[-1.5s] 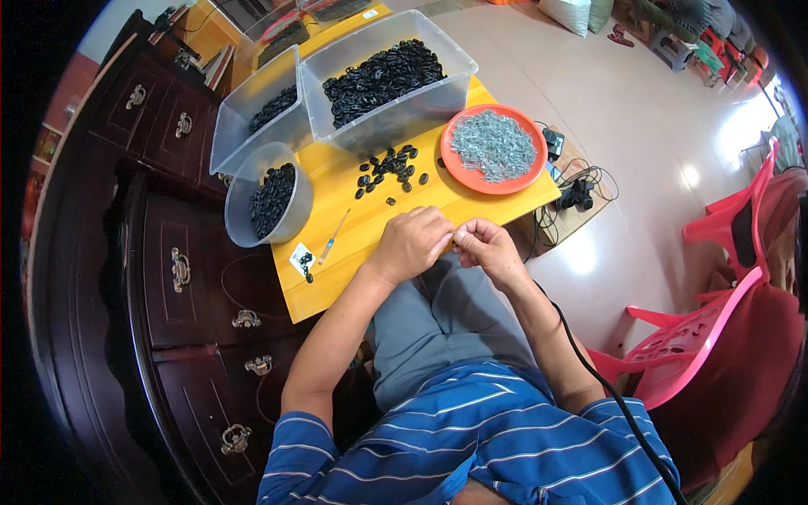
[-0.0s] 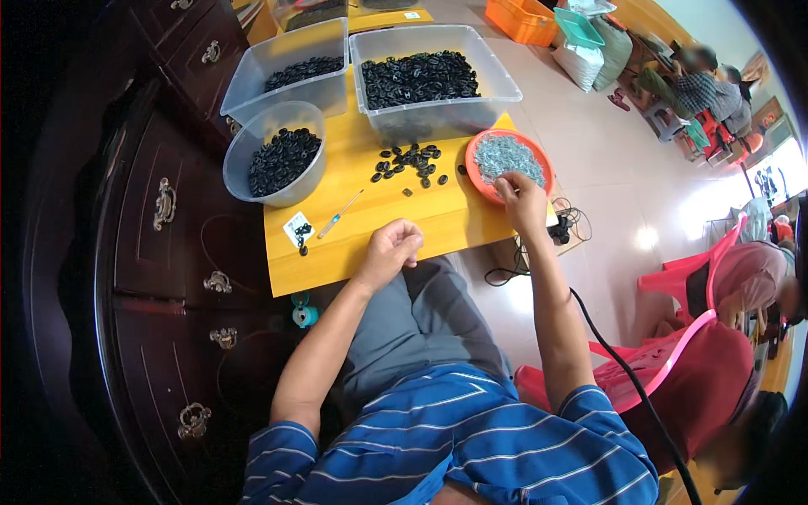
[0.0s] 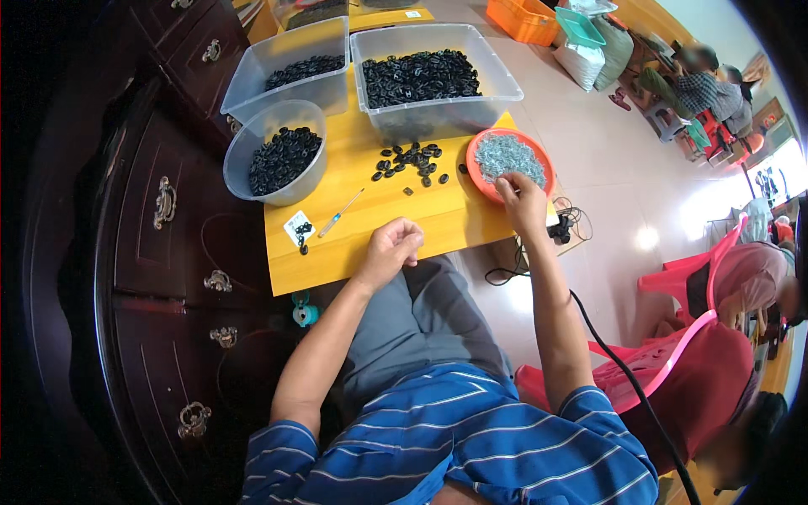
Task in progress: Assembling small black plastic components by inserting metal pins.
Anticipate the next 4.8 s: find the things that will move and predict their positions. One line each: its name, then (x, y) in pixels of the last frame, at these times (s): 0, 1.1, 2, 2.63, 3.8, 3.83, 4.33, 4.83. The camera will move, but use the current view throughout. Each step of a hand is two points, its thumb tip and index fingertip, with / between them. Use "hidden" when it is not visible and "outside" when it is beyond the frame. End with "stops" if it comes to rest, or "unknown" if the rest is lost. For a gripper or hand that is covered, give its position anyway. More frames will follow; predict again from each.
black oval plastic shell: hidden hidden hidden hidden (404, 206) (403, 208) (405, 220) (415, 221)
left hand: (421, 236)/(422, 238) (413, 229)/(414, 229) (412, 232)/(413, 233) (412, 232)/(413, 228) (400, 197)/(404, 199) (399, 200)/(404, 201) (402, 217)/(406, 215) (414, 228)/(417, 215)
right hand: (500, 182)/(502, 181) (429, 225)/(427, 224) (424, 228)/(423, 229) (423, 227)/(423, 226) (435, 217)/(432, 215) (434, 218)/(431, 215) stops

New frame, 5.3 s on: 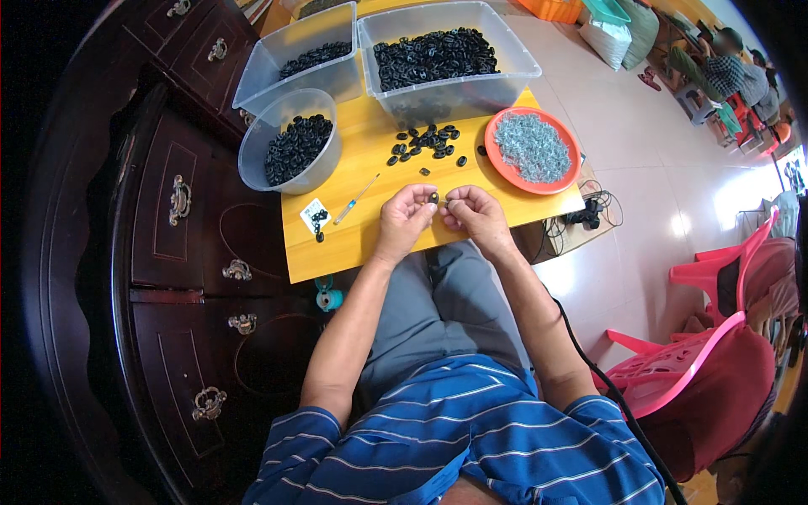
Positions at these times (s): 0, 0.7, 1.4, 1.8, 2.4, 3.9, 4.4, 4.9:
black oval plastic shell: (433, 198) (427, 203) hidden hidden (423, 207) (431, 216) stops
small black plastic insert: (447, 203) (450, 201) (466, 190) (463, 190) (445, 207) hidden hidden hidden
left hand: (434, 207)/(435, 191) (430, 207)/(424, 199) (475, 228)/(479, 221) (474, 235)/(478, 229) (427, 216)/(426, 198) (433, 225)/(435, 209) (443, 231)/(435, 203) (439, 226)/(435, 213)
right hand: (453, 201)/(450, 200) (455, 199)/(452, 197) (469, 190)/(468, 184) (469, 190)/(468, 186) (451, 205)/(448, 204) (440, 214)/(437, 215) (441, 214)/(436, 219) (446, 211)/(440, 217)

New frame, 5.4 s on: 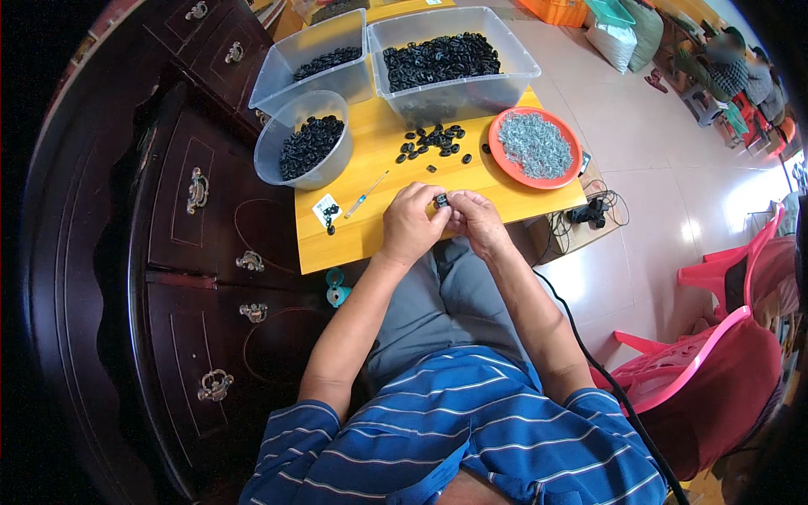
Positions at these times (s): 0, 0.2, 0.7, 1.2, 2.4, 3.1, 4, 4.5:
left hand: (445, 208)/(441, 193) (445, 207)/(441, 193) (446, 208)/(442, 193) (444, 209)/(443, 195) (443, 214)/(441, 203) (442, 212)/(442, 201) (440, 219)/(439, 213) (365, 167)/(369, 161)
right hand: (450, 194)/(450, 204) (450, 194)/(455, 208) (454, 196)/(450, 202) (453, 196)/(448, 203) (449, 201)/(443, 209) (452, 199)/(445, 208) (449, 211)/(444, 219) (453, 212)/(450, 221)

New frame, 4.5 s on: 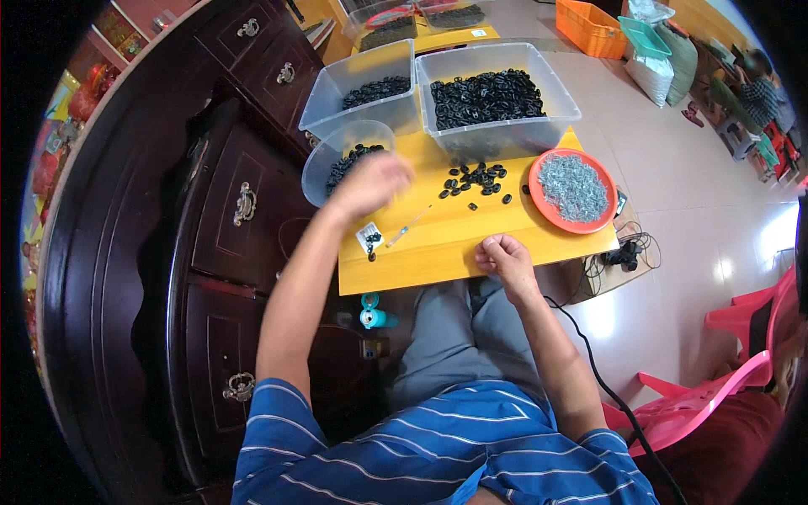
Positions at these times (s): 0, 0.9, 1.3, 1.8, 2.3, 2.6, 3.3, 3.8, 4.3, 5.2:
small black plastic insert: (472, 206) hidden hidden hidden hidden hidden (545, 243) (542, 245) (516, 249) (471, 255)
left hand: (401, 188)/(405, 183) (453, 247)/(453, 243) (464, 232)/(462, 226) (496, 234)/(497, 232) (543, 231)/(552, 216) (540, 233)/(548, 220) (538, 238)/(539, 230) (542, 241)/(537, 237) (529, 241)/(525, 237) (458, 245)/(462, 240)
right hand: (487, 239)/(483, 248) (473, 211)/(479, 208) (473, 228)/(479, 229) (504, 234)/(502, 238) (548, 246)/(546, 248) (546, 245)/(541, 243) (546, 248)/(542, 246) (548, 248)/(544, 247) (547, 248)/(543, 246) (477, 249)/(479, 242)

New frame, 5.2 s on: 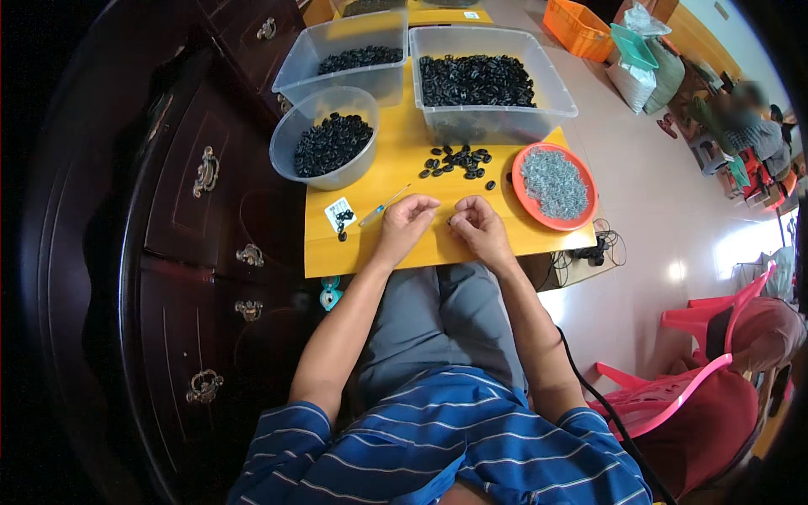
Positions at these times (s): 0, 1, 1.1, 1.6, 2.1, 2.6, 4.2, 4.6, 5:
left hand: (432, 212)/(436, 207) (437, 223)/(440, 217) (437, 223)/(440, 217) (432, 229)/(435, 224) (405, 228)/(407, 217) (410, 218)/(409, 206) (423, 230)/(427, 217) (427, 228)/(427, 216) (414, 222)/(414, 214)
right hand: (454, 219)/(456, 211) (447, 227)/(454, 223) (447, 227)/(454, 223) (442, 232)/(451, 230) (449, 222)/(454, 219) (460, 214)/(461, 209) (443, 223)/(444, 219) stops

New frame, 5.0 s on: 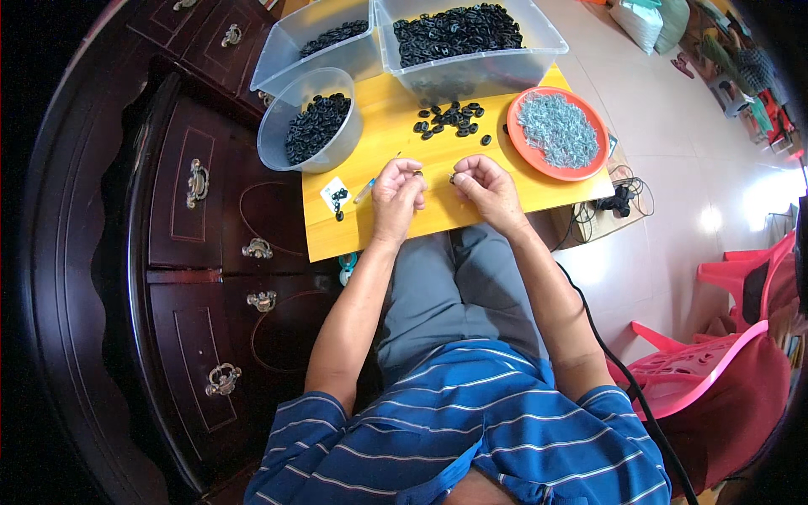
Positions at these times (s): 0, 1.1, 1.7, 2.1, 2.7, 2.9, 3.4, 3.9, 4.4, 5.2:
black oval plastic shell: (418, 174) (428, 177) (433, 179) (432, 180) (428, 180) (425, 176) (432, 176) (437, 177) (442, 181) (444, 184)
left hand: (423, 179)/(421, 169) (431, 182)/(429, 170) (434, 187)/(434, 173) (433, 188)/(433, 175) (425, 180)/(430, 173) (422, 176)/(429, 169) (428, 178)/(430, 168) (433, 180)/(437, 170) (437, 182)/(441, 173) (441, 192)/(444, 176)

